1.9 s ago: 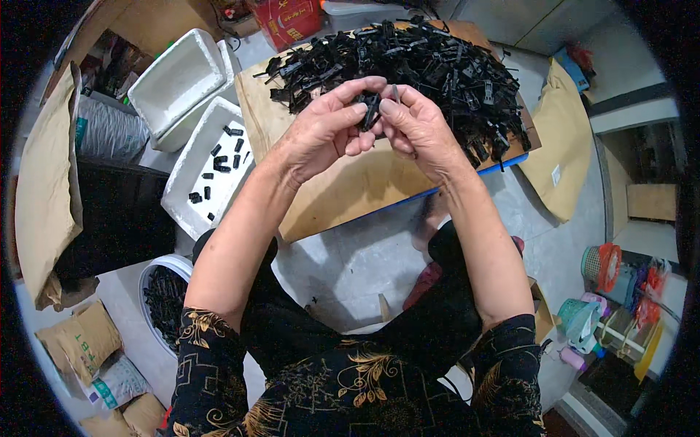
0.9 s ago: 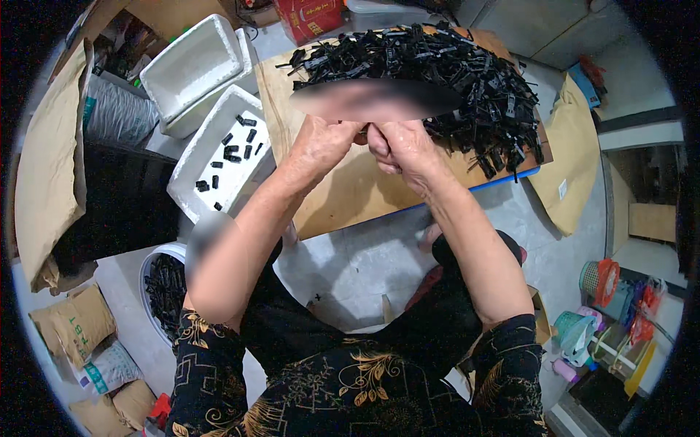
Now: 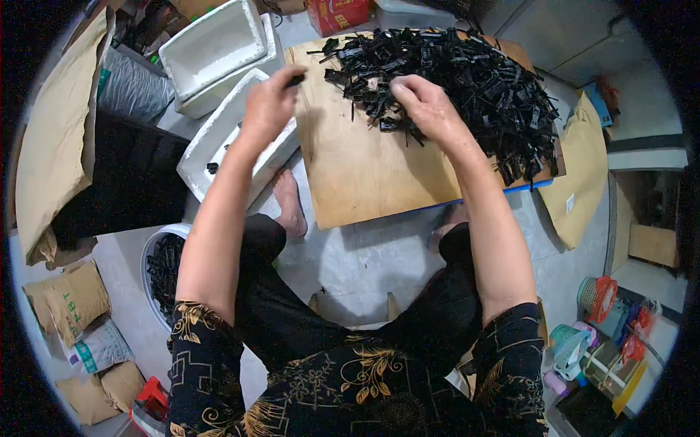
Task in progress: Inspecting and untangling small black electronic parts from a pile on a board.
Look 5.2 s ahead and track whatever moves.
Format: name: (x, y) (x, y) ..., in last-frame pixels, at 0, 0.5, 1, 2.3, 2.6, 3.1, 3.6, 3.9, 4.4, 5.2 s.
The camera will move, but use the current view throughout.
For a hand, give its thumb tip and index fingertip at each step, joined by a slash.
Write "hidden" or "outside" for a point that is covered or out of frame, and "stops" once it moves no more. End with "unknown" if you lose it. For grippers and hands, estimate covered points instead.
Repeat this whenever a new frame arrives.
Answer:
small metal blade tool: (394, 83) hidden hidden hidden hidden hidden (439, 102) (467, 103) (467, 107) hidden
small black plastic part: hidden hidden (353, 93) (443, 139) (428, 113) (409, 112) (410, 80) (427, 100) (441, 115) (406, 94)
left hand: (295, 89)/(304, 72) (295, 100)/(294, 79) (334, 83)/(333, 80) (445, 132)/(450, 110) (438, 130)/(434, 103) (417, 125)/(414, 102) (424, 93)/(417, 70) (428, 97)/(432, 80) (450, 123)/(455, 105) (406, 105)/(411, 85)
right hand: (394, 87)/(393, 85) (377, 105)/(378, 91) (371, 102)/(371, 85) (456, 134)/(452, 107) (449, 121)/(437, 125) (420, 118)/(417, 129) (442, 104)/(435, 103) (455, 106)/(448, 105) (452, 115)/(443, 114) (409, 99)/(397, 102)

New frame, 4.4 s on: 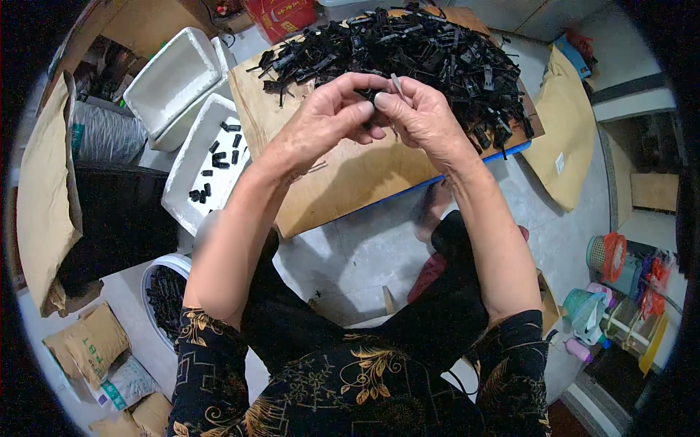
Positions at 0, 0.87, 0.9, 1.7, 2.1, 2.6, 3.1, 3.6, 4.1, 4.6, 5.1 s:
small metal blade tool: (397, 85) hidden hidden hidden (359, 92) (372, 105) (360, 100) (353, 96) (347, 92) (399, 80) (400, 82)
small black plastic part: (370, 101) (331, 89) (329, 88) (257, 104) (288, 140) (329, 139) (324, 139) (318, 140) (313, 141) (330, 140) (333, 157)
small black plastic part: hidden hidden hidden (304, 159) (330, 115) (352, 86) (347, 96) (322, 106) (318, 81) (367, 94) (374, 102)
left hand: (377, 107)/(386, 85) (332, 100)/(337, 77) (329, 102)/(335, 78) (245, 80)/(257, 84) (317, 102)/(309, 77) (365, 94)/(355, 77) (362, 108)/(351, 86) (335, 119)/(324, 95) (334, 94)/(322, 69) (361, 93)/(374, 77) (378, 112)/(388, 89)
right hand: (380, 98)/(374, 99) (332, 93)/(325, 99) (330, 93)/(323, 98) (325, 166)/(326, 160) (353, 106)/(355, 104) (370, 113)/(368, 111) (366, 99)/(361, 107) (335, 108)/(336, 118) (350, 91)/(342, 97) (385, 87)/(378, 84) (379, 90)/(373, 92)

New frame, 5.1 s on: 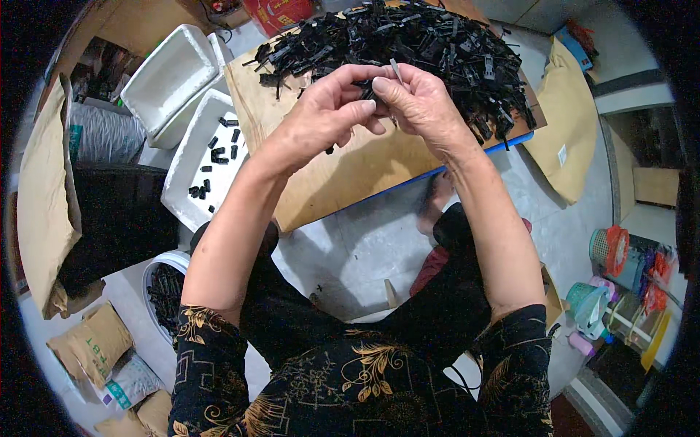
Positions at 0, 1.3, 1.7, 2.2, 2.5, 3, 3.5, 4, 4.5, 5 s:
small metal blade tool: (396, 71) hidden (326, 86) hidden hidden hidden hidden hidden hidden hidden
small black plastic part: (370, 92) (279, 95) (219, 103) hidden hidden hidden hidden hidden hidden hidden
small black plastic part: (311, 116) (311, 116) (311, 116) (311, 116) (310, 113) (307, 108) (325, 114) (347, 100) (344, 98) (341, 96)
left hand: (374, 102)/(384, 78) (281, 110)/(282, 85) (224, 115)/(225, 100) (235, 103)/(221, 89) (275, 109)/(271, 90) (288, 110)/(284, 99) (310, 94)/(323, 109) (342, 99)/(353, 90) (337, 88)/(367, 96) (360, 101)/(360, 80)
right hand: (374, 80)/(369, 82) (281, 99)/(276, 102) (327, 93)/(329, 86) (320, 126)/(335, 111) (311, 124)/(325, 110) (318, 116)/(325, 103) (351, 114)/(331, 95) (375, 109)/(355, 88) (382, 112)/(360, 95) (383, 88)/(376, 94)

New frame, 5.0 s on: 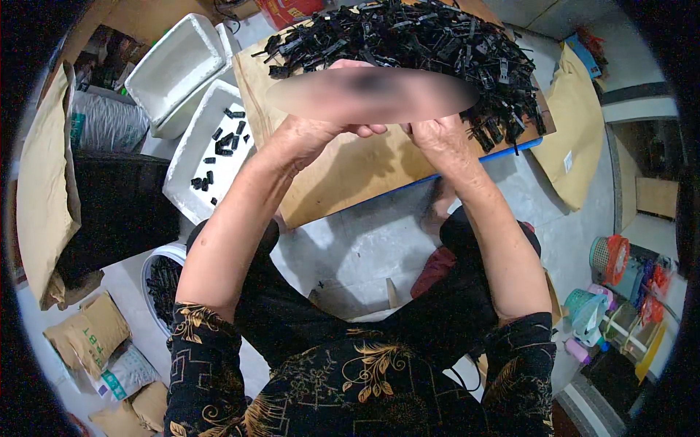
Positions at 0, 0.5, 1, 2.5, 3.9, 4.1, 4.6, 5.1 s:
small metal blade tool: hidden (362, 95) hidden hidden hidden hidden (330, 75) (371, 82)
small black plastic part: (356, 92) (353, 90) (346, 84) (347, 76) (226, 98) (238, 113) (296, 140) (337, 142)
small black plastic part: hidden hidden hidden hidden (265, 78) (264, 79) (281, 94) (348, 88)
left hand: (375, 98)/(376, 77) (366, 106)/(362, 86) (354, 97)/(348, 74) (348, 88)/(352, 65) (216, 79)/(227, 82) (237, 83)/(245, 84) (332, 103)/(326, 81) (376, 105)/(364, 81)
right hand: (400, 86)/(391, 92) (368, 96)/(363, 107) (360, 87)/(357, 92) (361, 78)/(355, 97) (315, 93)/(313, 85) (311, 89)/(312, 82) (318, 82)/(322, 96) (370, 84)/(368, 95)

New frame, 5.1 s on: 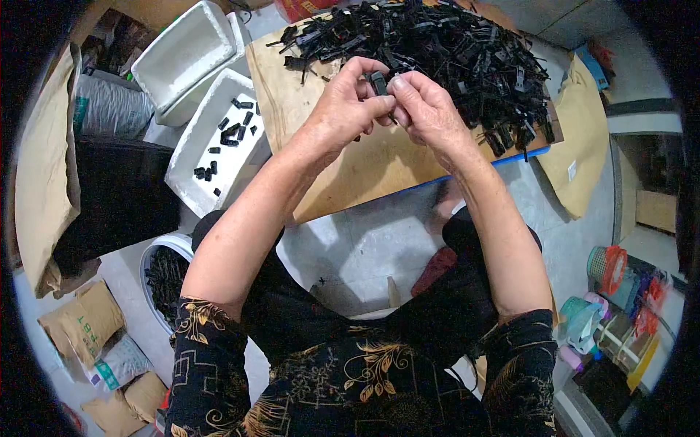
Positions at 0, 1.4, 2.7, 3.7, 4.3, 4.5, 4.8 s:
small metal blade tool: (394, 80) (384, 57) hidden hidden hidden (380, 59) (384, 58)
small black plastic part: (357, 138) (314, 113) hidden hidden hidden hidden hidden
small black plastic part: (378, 84) (325, 76) (403, 74) (223, 111) hidden hidden hidden
small black plastic part: hidden hidden hidden (350, 85) (350, 83) (349, 77) (366, 75)
left hand: (397, 103)/(386, 78) (332, 68)/(340, 46) (397, 85)/(398, 65) (227, 118)/(232, 105) (311, 94)/(309, 62) (339, 97)/(334, 55) (375, 96)/(371, 48)
right hand: (393, 81)/(390, 93) (366, 67)/(362, 70) (400, 79)/(388, 84) (368, 97)/(369, 90) (372, 94)/(368, 84) (363, 68)/(363, 59) (371, 65)/(373, 69)

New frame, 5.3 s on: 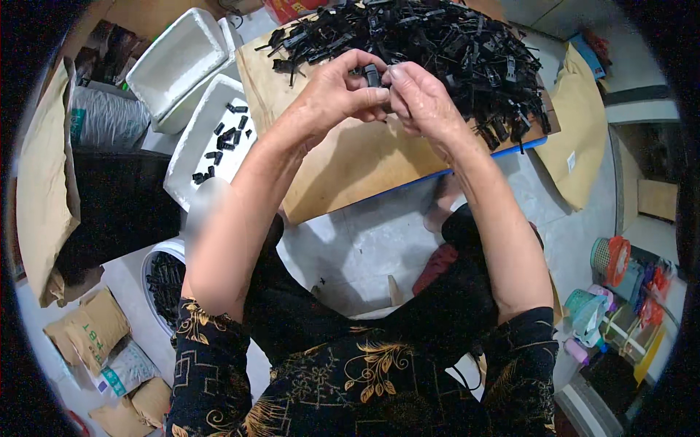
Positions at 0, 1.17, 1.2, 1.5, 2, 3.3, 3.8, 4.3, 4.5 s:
small metal blade tool: (392, 70) (349, 69) (349, 70) (354, 59) (385, 65) (361, 69) (367, 63) hidden hidden
small black plastic part: (372, 76) (319, 62) (316, 60) (320, 76) (357, 81) (357, 67) (238, 86) hidden hidden
left hand: (389, 93)/(385, 72) (335, 76)/(334, 53) (329, 73)/(329, 49) (314, 78)/(327, 55) (363, 91)/(375, 69) (357, 77)/(363, 56) (238, 100)/(246, 79) (232, 111)/(230, 90) (257, 95)/(256, 75)
right hand: (393, 70)/(385, 85) (350, 72)/(345, 75) (349, 71)/(345, 74) (338, 69)/(338, 71) (364, 75)/(362, 79) (361, 72)/(359, 83) (359, 73)/(367, 72) (347, 88)/(334, 78) (348, 87)/(337, 77)

